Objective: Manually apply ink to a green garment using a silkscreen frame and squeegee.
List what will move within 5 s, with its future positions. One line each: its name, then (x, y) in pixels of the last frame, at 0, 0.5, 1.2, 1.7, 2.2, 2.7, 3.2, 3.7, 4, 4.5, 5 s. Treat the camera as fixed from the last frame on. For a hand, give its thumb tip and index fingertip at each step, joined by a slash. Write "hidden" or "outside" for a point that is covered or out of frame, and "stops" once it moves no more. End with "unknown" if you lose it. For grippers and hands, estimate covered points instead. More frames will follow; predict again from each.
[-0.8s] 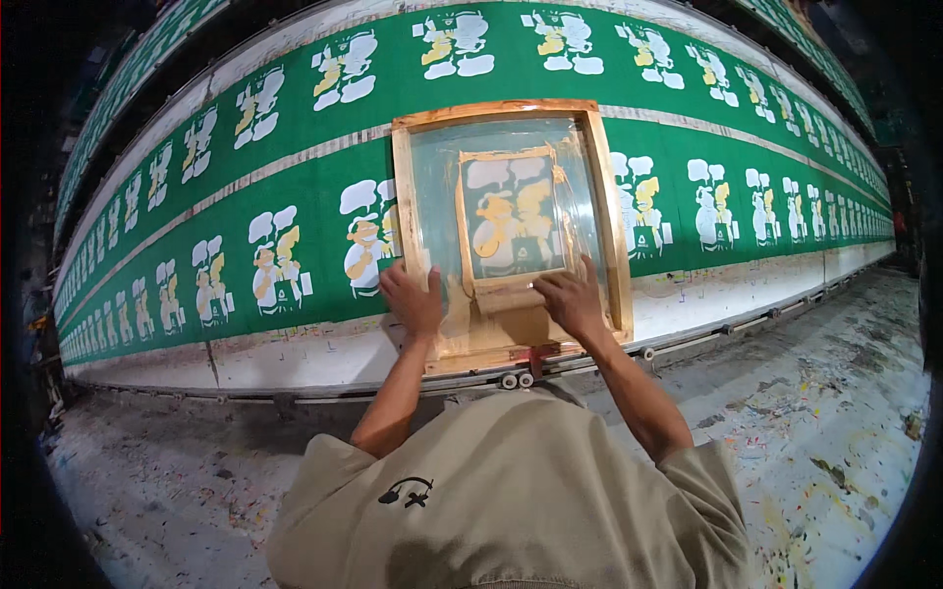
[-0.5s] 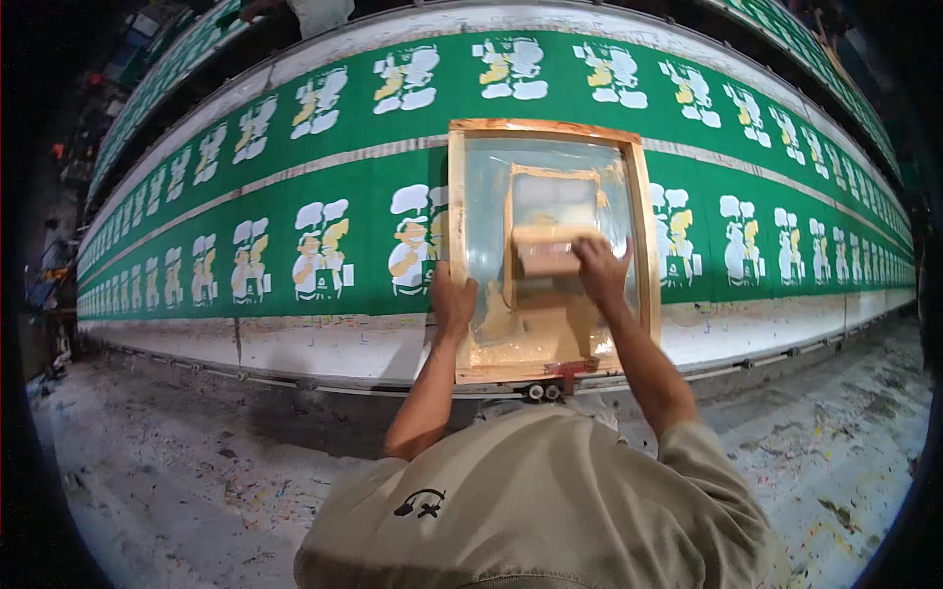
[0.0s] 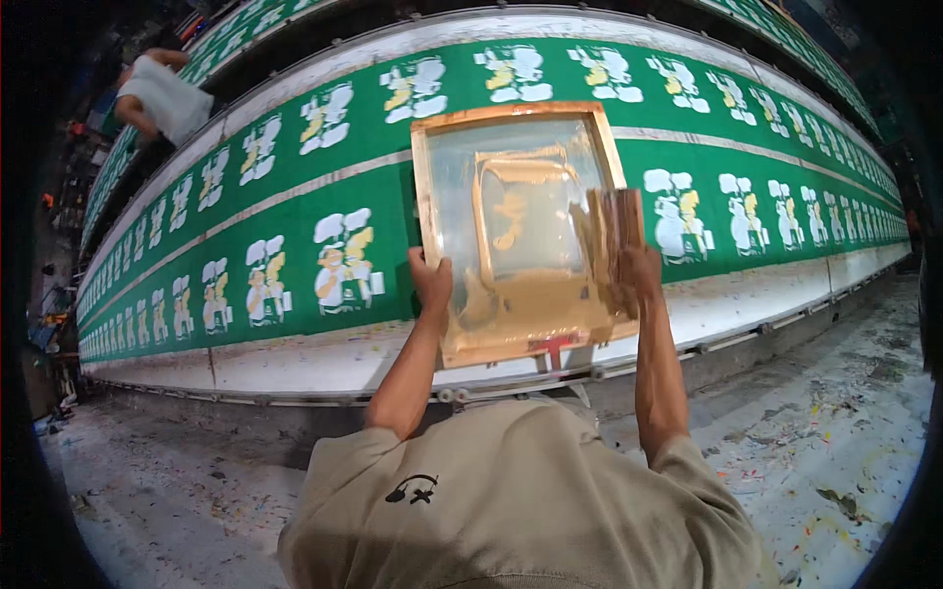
wooden silkscreen frame: (522, 233) (576, 241) (579, 240) (580, 238) (633, 222) (669, 233) (666, 233) (670, 230) (677, 227) (729, 211) (746, 225)
wooden squeegee: (619, 239) (648, 273) (587, 303) (589, 235) (705, 234) (722, 267) (662, 221) (689, 296) (678, 195) (768, 226) (759, 259)
left hand: (441, 258)/(425, 249) (491, 281)/(475, 268) (579, 316)/(566, 298) (505, 272)/(485, 260) (572, 241)/(553, 230) (609, 262)/(596, 252) (657, 232)/(647, 216) (613, 263)/(595, 255) (623, 256)/(604, 246) (686, 234)/(670, 224) (730, 247)/(716, 235)
right hand: (624, 252)/(620, 252) (659, 281)/(660, 268) (610, 300)/(606, 292) (615, 235)/(607, 226) (710, 242)/(704, 244) (733, 277)/(732, 270) (680, 224)/(674, 216) (707, 297)/(701, 286) (698, 205)/(692, 197) (770, 237)/(767, 238) (772, 271)/(772, 255)

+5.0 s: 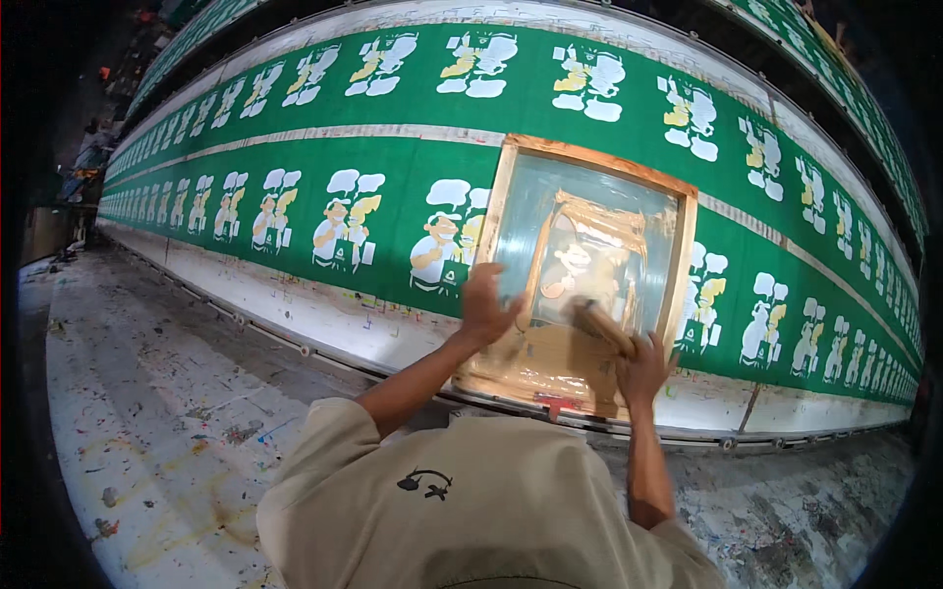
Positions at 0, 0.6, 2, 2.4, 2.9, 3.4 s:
wooden silkscreen frame: (584, 275) (584, 275) (682, 301) (691, 297) (697, 302) (688, 309)
wooden squeegee: (607, 328) (557, 342) (730, 353) (701, 244) (678, 351) (707, 271)
left hand: (521, 292)/(503, 271) (535, 354)/(533, 332) (606, 313)/(593, 297) (696, 254)/(688, 238) (627, 315)/(605, 305) (615, 307)/(599, 290)
right hand: (623, 353)/(634, 332) (587, 354)/(587, 338) (729, 361)/(728, 356) (712, 262)/(709, 250) (695, 362)/(693, 350) (721, 296)/(724, 284)

